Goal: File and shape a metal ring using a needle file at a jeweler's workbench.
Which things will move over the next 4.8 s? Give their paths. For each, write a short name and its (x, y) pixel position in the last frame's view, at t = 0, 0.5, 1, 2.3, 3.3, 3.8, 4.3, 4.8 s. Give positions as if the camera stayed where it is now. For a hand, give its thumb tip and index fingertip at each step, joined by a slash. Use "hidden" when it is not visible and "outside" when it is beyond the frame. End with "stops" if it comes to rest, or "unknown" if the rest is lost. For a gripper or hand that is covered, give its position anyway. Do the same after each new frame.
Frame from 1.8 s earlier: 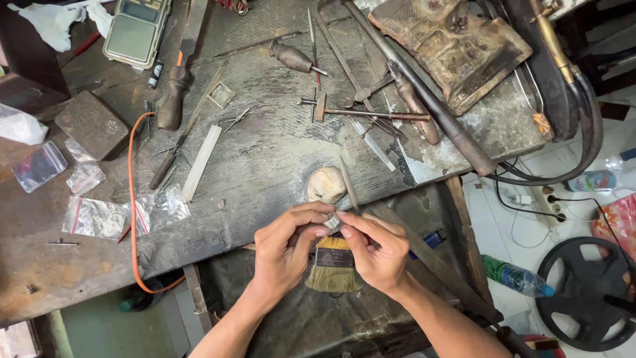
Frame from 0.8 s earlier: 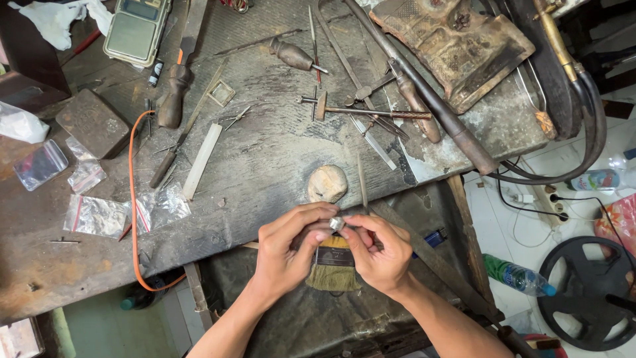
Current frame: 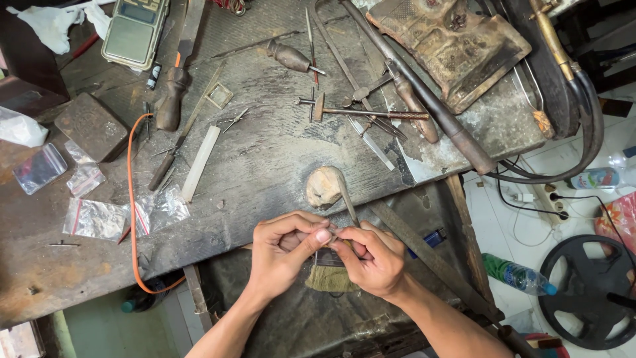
silver metal ring: (331, 233) (335, 241) (342, 234) (334, 227) (337, 225) (336, 224) (314, 214) (304, 207)
slim steel needle file: (351, 211) (363, 212) (374, 206) (359, 196) (354, 203) (351, 202) (345, 194) (344, 197)
left hand: (327, 236)/(324, 236) (325, 232)/(326, 220) (331, 232)/(324, 209) (326, 231)/(316, 209) (330, 235)/(337, 227) (329, 231)/(338, 216) (316, 221)/(317, 206) (306, 220)/(287, 206)
right hand: (334, 242)/(340, 232) (343, 247)/(348, 233) (348, 240)/(353, 229) (342, 230)/(343, 219) (340, 232)/(343, 225) (344, 229)/(342, 223) (365, 219)/(379, 191) (353, 222)/(352, 204)

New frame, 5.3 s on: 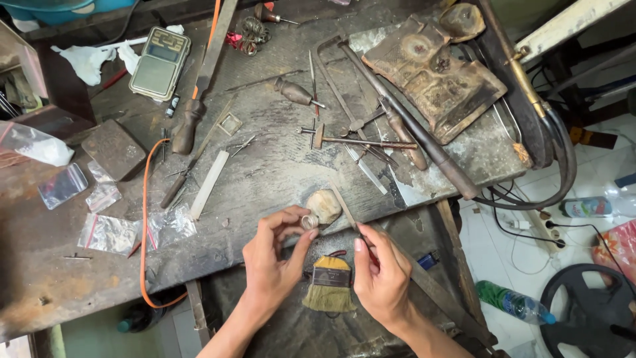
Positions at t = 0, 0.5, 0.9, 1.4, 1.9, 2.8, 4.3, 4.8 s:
slim steel needle file: (350, 219) (327, 241) (324, 247) (323, 244) (321, 245) (321, 241) (320, 250) (322, 249)
left hand: (313, 233)/(296, 221) (311, 221)/(313, 218) (307, 218)/(314, 221) (305, 221)/(313, 219) (307, 220)/(313, 219) (305, 221)/(312, 218) stops
right hand: (361, 242)/(360, 228) (342, 272)/(336, 250) (333, 284)/(324, 268) (330, 286)/(321, 264) (327, 284)/(320, 264) (327, 284)/(320, 261) (323, 294)/(319, 270) (324, 290)/(319, 270)

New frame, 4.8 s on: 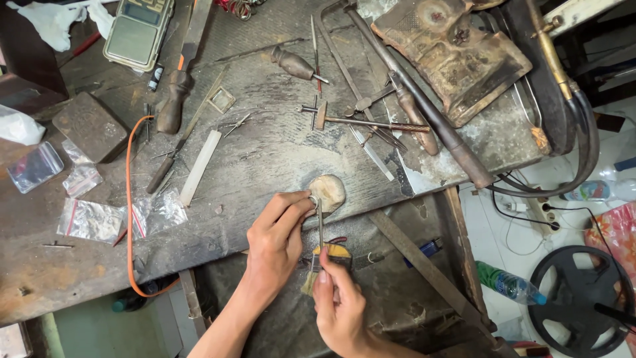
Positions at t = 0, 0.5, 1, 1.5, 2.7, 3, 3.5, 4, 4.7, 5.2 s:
slim steel needle file: (321, 235) (320, 234) (321, 232) (322, 232) (321, 196) (322, 215) (323, 229) (323, 232) (319, 192) (318, 193)
right hand: (323, 278)/(318, 257) (321, 276)/(318, 254) (323, 273)/(318, 253) (322, 275)/(319, 253) (320, 243)/(317, 216) (322, 260)/(320, 234) (323, 274)/(319, 250) (325, 275)/(320, 253) (321, 240)/(314, 212) (322, 238)/(316, 214)

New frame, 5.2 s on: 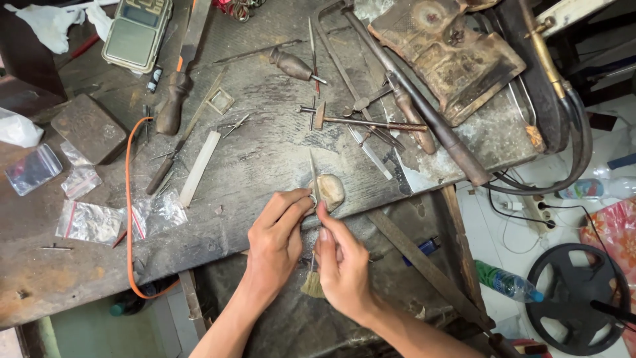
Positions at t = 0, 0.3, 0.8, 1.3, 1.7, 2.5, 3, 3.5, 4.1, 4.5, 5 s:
slim steel needle file: (317, 191) (322, 213) (320, 207) (319, 200) (322, 224) (322, 213) (323, 214) (321, 224) (321, 228) (321, 232) (321, 233)
right hand: (322, 236)/(315, 212) (324, 257)/(319, 233) (323, 251)/(315, 230) (322, 244)/(314, 222) (325, 267)/(320, 246) (326, 260)/(315, 239) (326, 263)/(320, 236) (322, 270)/(316, 249) (319, 272)/(318, 248) (320, 279)/(318, 255) (321, 278)/(317, 254)

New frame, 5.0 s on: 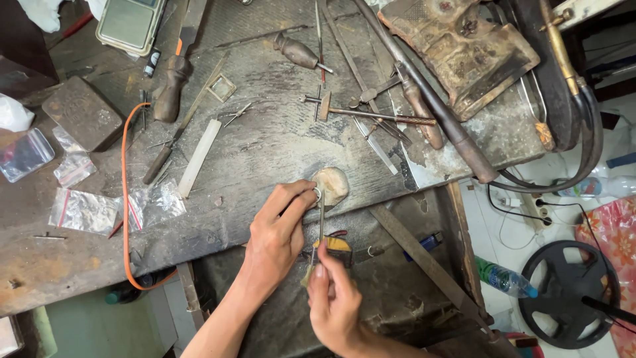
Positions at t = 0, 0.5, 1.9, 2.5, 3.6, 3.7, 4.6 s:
silver metal ring: (316, 193) (317, 194) (330, 218) (330, 218) (344, 212) (343, 214) (338, 226)
slim steel needle file: (321, 227) (324, 223) (356, 195) (356, 197) (370, 189) (370, 191) (358, 195)
left hand: (297, 204)/(314, 196) (296, 205)/(315, 197) (325, 225)/(321, 219) (328, 224)/(330, 211) (332, 228)/(326, 212) (331, 226)/(325, 213) (331, 232)/(338, 227)
right hand: (320, 272)/(317, 248) (322, 267)/(321, 245) (338, 229)/(339, 206) (340, 227)/(338, 217) (348, 225)/(349, 219) (348, 226)/(349, 221) (342, 232)/(340, 228)

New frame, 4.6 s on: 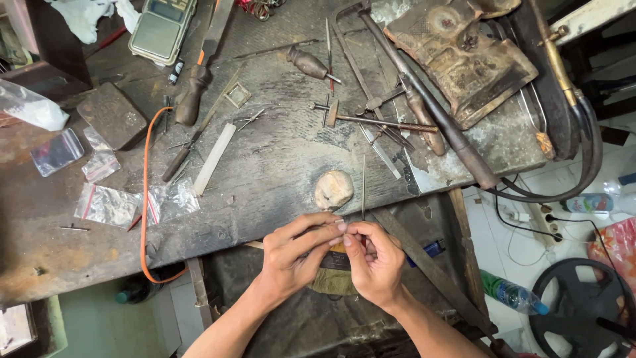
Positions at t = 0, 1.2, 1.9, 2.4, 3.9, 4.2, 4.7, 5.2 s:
silver metal ring: (343, 230) (335, 226) (341, 221) (338, 227) (325, 217) (322, 206) (319, 198) (321, 197)
slim steel needle file: (363, 202) (360, 204) (363, 197) (360, 199) (353, 192) (347, 193) (352, 196) (341, 199)
left hand: (336, 235)/(343, 230) (334, 234)/(319, 212) (330, 228)/(323, 214) (336, 237)/(336, 220) (327, 230)/(311, 205) (321, 217)/(318, 205) (323, 205)/(315, 198) (319, 201)/(323, 201)
right hand: (348, 237)/(346, 233) (348, 234)/(343, 225) (346, 232)/(345, 228) (343, 235)/(343, 231) (355, 221)/(357, 195) (356, 222)/(358, 199) (359, 228)/(363, 202) (352, 227)/(348, 203)

